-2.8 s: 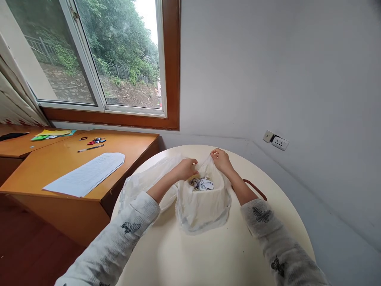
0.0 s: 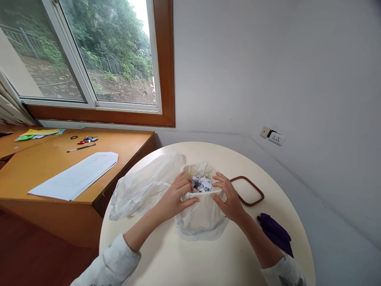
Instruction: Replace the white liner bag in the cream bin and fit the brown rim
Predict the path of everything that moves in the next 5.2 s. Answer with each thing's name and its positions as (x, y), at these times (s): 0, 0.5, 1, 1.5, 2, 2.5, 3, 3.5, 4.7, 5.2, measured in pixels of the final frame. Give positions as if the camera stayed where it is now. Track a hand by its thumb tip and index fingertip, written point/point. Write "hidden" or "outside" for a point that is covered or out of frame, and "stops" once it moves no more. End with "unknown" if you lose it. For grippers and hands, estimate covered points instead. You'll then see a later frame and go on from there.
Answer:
white liner bag: (202, 212) (203, 212) (204, 215) (205, 210) (207, 205) stops
small cream bin: (202, 199) (204, 198) (205, 199) (205, 195) (206, 193) stops
brown bin rim: (246, 191) (246, 191) (246, 191) (246, 191) (246, 191) (246, 191) (247, 190) (247, 174) (209, 148) (206, 160)
left hand: (198, 200)/(194, 197) (197, 200)/(193, 193) (205, 202)/(196, 198) (198, 201)/(199, 186) (198, 197)/(190, 174) (194, 201)/(184, 173) (189, 193)/(194, 184) (186, 178)/(191, 176) (189, 159)/(190, 150) (187, 167)/(193, 163)
right hand: (213, 194)/(211, 187) (219, 196)/(213, 187) (197, 176)/(203, 184) (203, 169)/(201, 168) (218, 167)/(215, 158) (236, 197)/(236, 192) (242, 196)/(240, 199) (249, 175)/(250, 180) (213, 174)/(216, 176) (213, 181)/(216, 186)

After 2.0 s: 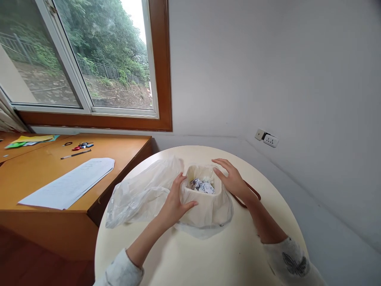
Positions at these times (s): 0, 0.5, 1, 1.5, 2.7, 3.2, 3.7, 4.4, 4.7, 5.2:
brown bin rim: (245, 193) (245, 193) (244, 192) (243, 177) (205, 151) (202, 162) (200, 165) (202, 169) stops
left hand: (196, 201)/(188, 178) (192, 205)/(182, 177) (187, 197)/(192, 188) (184, 182)/(188, 180) (187, 164)/(187, 155) (185, 172)/(191, 167) (184, 174)/(191, 175) (184, 174)/(190, 171) (185, 176)/(190, 172) (189, 175)/(191, 176)
right hand: (215, 170)/(212, 162) (234, 200)/(234, 194) (239, 199)/(237, 201) (246, 178)/(246, 182) (210, 177)/(213, 179) (210, 185)/(213, 189) (209, 190)/(217, 191) (224, 173)/(218, 172) (223, 175)/(217, 171) (222, 175)/(220, 164)

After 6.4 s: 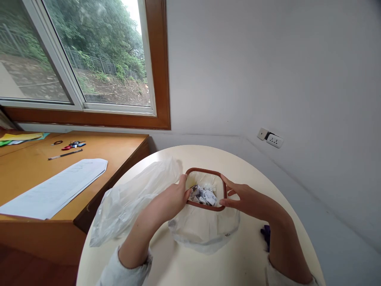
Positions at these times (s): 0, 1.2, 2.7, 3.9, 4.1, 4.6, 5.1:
white liner bag: (204, 224) (206, 221) (198, 193) (196, 172) (196, 172) (188, 174) (188, 174)
small cream bin: (205, 209) (208, 207) (195, 183) (192, 165) (193, 164) (190, 166) (190, 166)
brown bin rim: (205, 189) (209, 187) (194, 167) (192, 153) stops
purple cloth: (266, 234) (266, 234) (266, 234) (274, 242) (280, 246) (267, 246) (209, 219)
left hand: (191, 189)/(189, 187) (185, 192)/(195, 185) (193, 181)/(192, 181) (195, 163)/(191, 160) (195, 163)/(192, 157) (184, 197)/(185, 197) (183, 217)/(186, 220)
right hand: (222, 198)/(222, 173) (229, 182)/(227, 172) (234, 176)/(228, 175) (272, 234)/(265, 234) (281, 247)/(275, 235) (267, 233)/(265, 234) (207, 204)/(208, 208)

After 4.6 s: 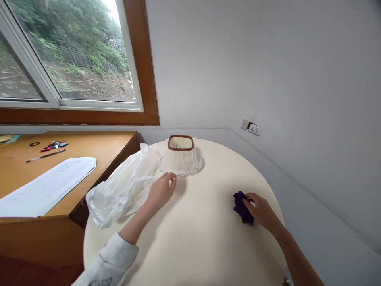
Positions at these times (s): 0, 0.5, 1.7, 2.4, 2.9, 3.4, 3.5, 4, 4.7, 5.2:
purple cloth: (243, 207) (196, 192) (172, 187) (171, 186) (170, 187) (167, 189) (167, 189) (166, 190) (169, 194) (181, 197)
left hand: (176, 178)/(177, 179) (176, 197)/(179, 199) (175, 194)/(178, 188) (174, 194)/(178, 189) (171, 198)/(176, 191) (170, 198)/(174, 191) (171, 198)/(174, 191) (175, 209)/(181, 207) (173, 206)/(172, 192) (166, 199)/(172, 199)
right hand: (244, 199)/(243, 201) (195, 182)/(197, 186) (175, 154)/(170, 150) (165, 143)/(170, 137) (166, 143)/(170, 137) (165, 139)/(167, 137) (168, 137)/(168, 135) (205, 189)/(200, 188) (177, 187)/(177, 189) (196, 183)/(196, 184)

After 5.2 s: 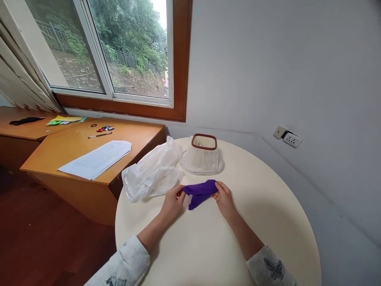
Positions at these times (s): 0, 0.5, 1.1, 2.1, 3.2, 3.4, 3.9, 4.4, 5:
purple cloth: (200, 192) (203, 196) (206, 198) (212, 187) (215, 199) (215, 199) (218, 198) (218, 198) (211, 198)
left hand: (185, 191)/(190, 192) (188, 189)/(189, 195) (193, 193)/(189, 200) (188, 188)/(187, 181) (187, 200)/(191, 190) (188, 199)/(193, 189) (195, 205)/(200, 202) (194, 196)/(197, 197) (195, 190)/(197, 191)
right hand: (215, 182)/(214, 184) (219, 192)/(216, 190) (220, 194)/(221, 193) (246, 183)/(243, 177) (246, 193)/(246, 186) (246, 192)/(244, 184) (250, 191)/(245, 184) (246, 188)/(245, 179) (197, 196)/(196, 183)

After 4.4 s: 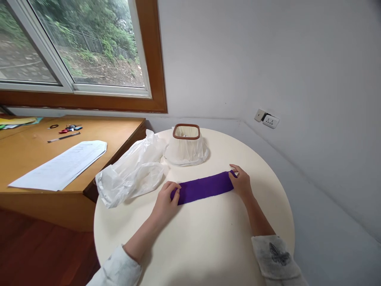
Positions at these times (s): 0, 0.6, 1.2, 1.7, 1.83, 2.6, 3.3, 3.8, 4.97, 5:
purple cloth: (204, 188) (197, 190) (184, 192) (184, 191) (185, 191) (180, 193) (172, 194) (175, 179) stops
left hand: (179, 190)/(182, 190) (180, 184)/(183, 184) (174, 186)/(177, 182) (173, 189)/(175, 185) (173, 189)/(174, 185) (164, 184)/(164, 186) stops
right hand: (231, 173)/(230, 165) (182, 190)/(180, 177) (200, 184)/(194, 176) (202, 183)/(197, 177) (205, 182)/(201, 176) (191, 183)/(190, 177) (169, 195)/(172, 199) (179, 183)/(176, 185) (200, 226)/(196, 206) (200, 227)/(196, 206)

